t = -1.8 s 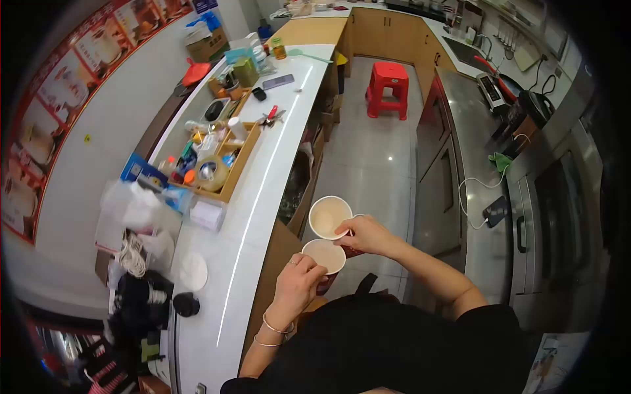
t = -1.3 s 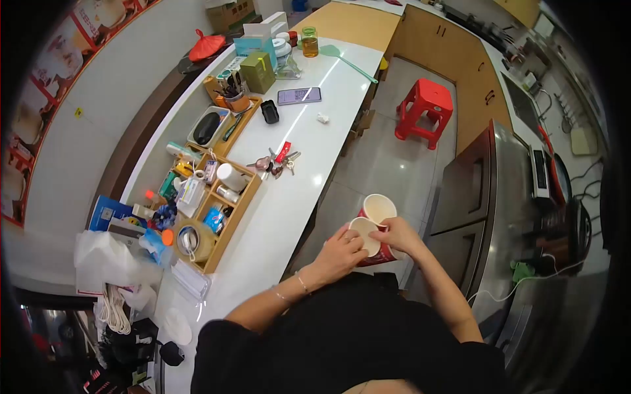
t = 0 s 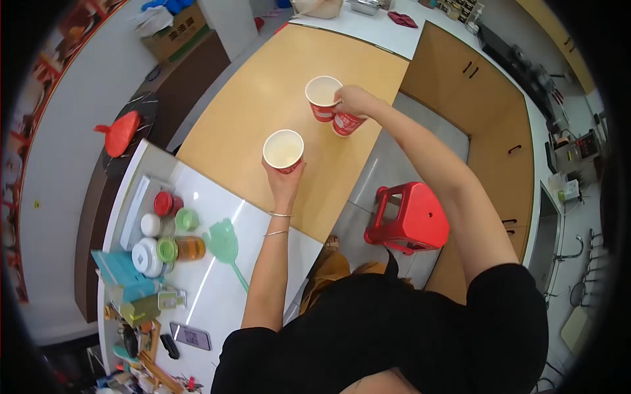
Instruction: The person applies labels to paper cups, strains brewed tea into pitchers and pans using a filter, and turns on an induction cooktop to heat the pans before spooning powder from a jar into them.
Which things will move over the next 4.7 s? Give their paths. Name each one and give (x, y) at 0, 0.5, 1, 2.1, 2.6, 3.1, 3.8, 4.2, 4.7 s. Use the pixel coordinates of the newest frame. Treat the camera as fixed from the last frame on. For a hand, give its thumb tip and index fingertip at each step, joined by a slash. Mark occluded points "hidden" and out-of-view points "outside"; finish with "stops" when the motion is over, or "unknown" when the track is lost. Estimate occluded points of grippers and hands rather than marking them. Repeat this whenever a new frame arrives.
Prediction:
red paper cup: (284, 153) (330, 74) (365, 17) (376, 15) (376, 15) (376, 15) (376, 15) (376, 15) (381, 16)
red paper cup: (323, 98) (354, 42) (374, 16) (378, 12) stops
red paper cup: (348, 120) (377, 56) (393, 26) (410, 21) (409, 25) (407, 24) (405, 26) (396, 38) (362, 31)
left hand: (304, 162)/(272, 148) (344, 86)/(315, 75) (373, 26)/(351, 19) (397, 27)/(379, 20) (416, 27)/(402, 26) (415, 27)/(400, 25) (414, 31)/(399, 27) (407, 46)/(387, 37) (375, 36)/(359, 32)
right hand: (335, 114)/(337, 104) (365, 47)/(366, 41) (383, 21)/(384, 17) (412, 13)/(411, 14) (414, 16)/(413, 18) (413, 16)/(412, 18) (410, 18)/(408, 20) (389, 11)/(381, 6) (379, 7)/(380, 10)

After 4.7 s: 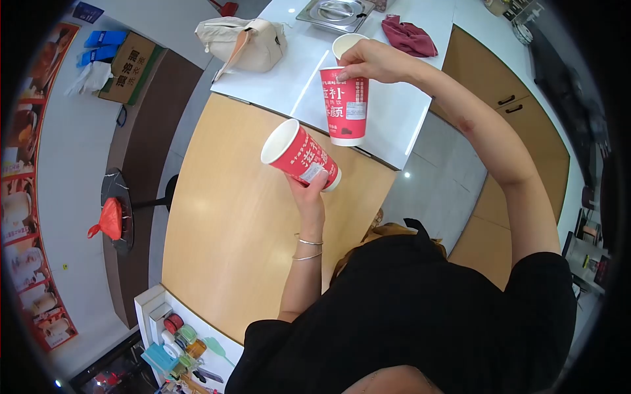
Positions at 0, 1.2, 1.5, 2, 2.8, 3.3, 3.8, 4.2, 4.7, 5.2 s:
red paper cup: (345, 104) (354, 112) (349, 111) (362, 94) hidden hidden hidden hidden hidden hidden
red paper cup: (301, 156) (312, 148) (309, 147) (294, 107) hidden hidden hidden hidden hidden hidden
small clear measuring cup: hidden hidden hidden hidden (579, 280) (563, 285) (574, 256) stops
left hand: (323, 171)/(298, 154) (334, 163)/(309, 143) (331, 161)/(307, 142) (326, 119)/(289, 107) (436, 174)/(436, 166) (540, 147)/(536, 149) (587, 160)/(585, 161) (584, 186)/(582, 186) unknown
right hand: (339, 79)/(345, 76) (340, 84)/(349, 80) (334, 84)/(343, 79) (373, 101)/(372, 94) (577, 240)/(577, 239) (571, 288)/(568, 293) (571, 262)/(571, 263) unknown

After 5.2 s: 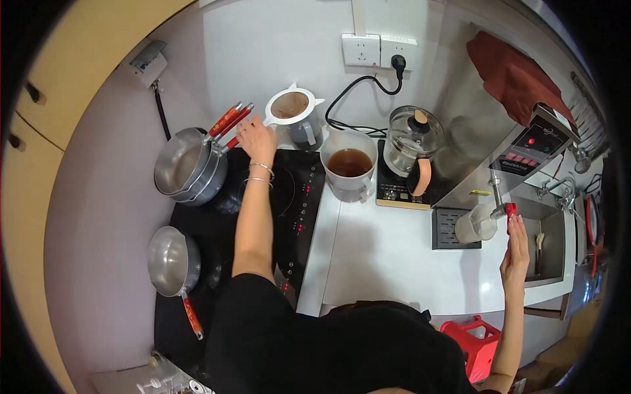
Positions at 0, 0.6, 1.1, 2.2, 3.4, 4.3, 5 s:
small clear measuring cup: (475, 225) (475, 225) (475, 225) (475, 225) (475, 225) (473, 221) (406, 256)
large clear tea pitcher: (300, 125) (300, 125) (296, 124) (394, 287) (423, 263) (504, 302) (486, 287)
white mesh strainer: (290, 104) (297, 102) (292, 101) (371, 282) (421, 240) (523, 293) (503, 272)
red water boiler tap lever: (511, 210) (511, 210) (511, 211) (517, 217) (515, 197) stops
left hand: (272, 128)/(261, 123) (303, 137)/(297, 136) (300, 121)/(308, 124) (362, 319)/(366, 323) (362, 301)/(360, 289) (477, 246)/(477, 234) (426, 289)/(422, 286)
right hand: (514, 246)/(513, 220) (513, 245)/(513, 220) (513, 244)/(513, 222) (510, 232)/(511, 227) (439, 278)/(435, 268) (512, 316)/(504, 319) (500, 293)/(494, 300)

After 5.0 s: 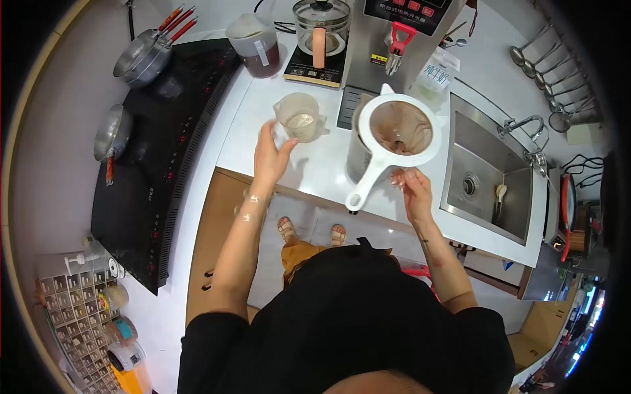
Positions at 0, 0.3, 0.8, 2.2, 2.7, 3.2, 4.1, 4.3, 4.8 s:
large clear tea pitcher: (380, 150) (366, 154) (368, 132) (358, 113) (359, 112) (359, 112) (363, 129) (364, 126) (361, 143)
white mesh strainer: (400, 128) (351, 105) (300, 103) (290, 104) (291, 105) (290, 104) (298, 107) (298, 105) (363, 114)
left hand: (294, 134)/(289, 129) (324, 155)/(341, 165) (274, 134)/(287, 143) (264, 130)/(275, 141) (263, 130)/(274, 141) (263, 130)/(273, 142) (269, 131)/(278, 142) (270, 129)/(279, 141) (318, 145)/(331, 162)
right hand: (409, 172)/(401, 183) (397, 154)/(392, 168) (392, 106)/(403, 127) (348, 78)/(371, 93) unknown

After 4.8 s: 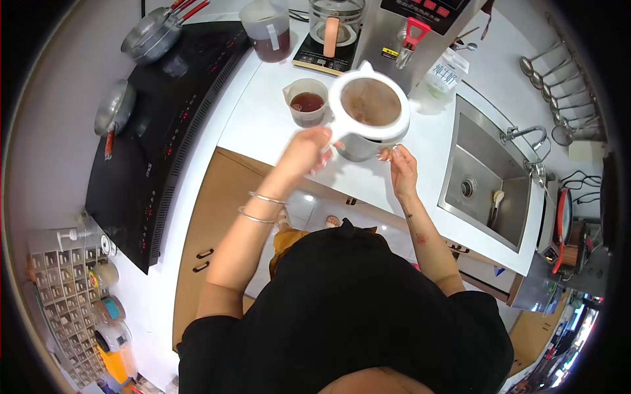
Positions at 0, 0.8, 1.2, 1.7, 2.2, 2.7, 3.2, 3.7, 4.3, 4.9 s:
small clear measuring cup: (307, 102) (307, 102) (307, 102) (292, 103) (171, 68) (134, 112) (127, 96) (136, 81) (476, 77) (390, 78)
white mesh strainer: (371, 102) (384, 106) stops
steel saucepan with orange-red patterned handle: (115, 108) (115, 108) (113, 108) (145, 110) (142, 117) stops
left hand: (324, 128)/(335, 147) (118, 132)/(112, 136) (105, 142)/(112, 143) (122, 164)/(131, 164) (116, 173)/(130, 167) (118, 176)/(128, 166) (116, 179)/(127, 168) (100, 180)/(98, 171) (331, 155)/(325, 103) (362, 156)/(338, 106)
right hand: (397, 150)/(387, 158) (309, 137)/(322, 118) (334, 105)/(344, 86) (308, 119)/(310, 119) (184, 75)/(186, 85) (139, 108)/(144, 106) (142, 104)/(141, 101) (142, 90)/(146, 95) (488, 124)/(479, 133) (408, 100)/(407, 99)

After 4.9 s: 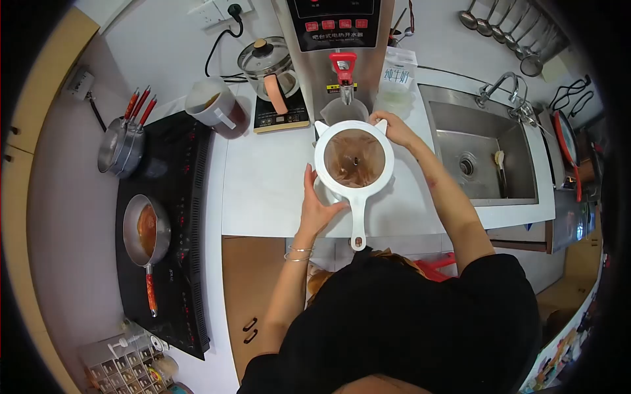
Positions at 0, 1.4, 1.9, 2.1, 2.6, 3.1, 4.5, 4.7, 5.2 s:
steel saucepan with red handle: (115, 146) (115, 146) (116, 144) (120, 145) (67, 192) (115, 325) (154, 315) stops
left hand: (349, 204)/(308, 166) (165, 183)/(175, 174) (121, 106)/(133, 99) (125, 103)/(132, 100) (65, 177)/(66, 183) (137, 359)/(140, 357) (161, 380)/(155, 374) (162, 389)/(157, 384) (322, 213)/(319, 198)
right hand: (371, 125)/(371, 123) (438, 149)/(436, 135) (424, 252)/(425, 244) (385, 266)/(385, 255) (244, 260)/(242, 259) (145, 290)/(161, 290) (164, 270)/(174, 270) (171, 292)/(181, 270) (395, 179)/(394, 153)

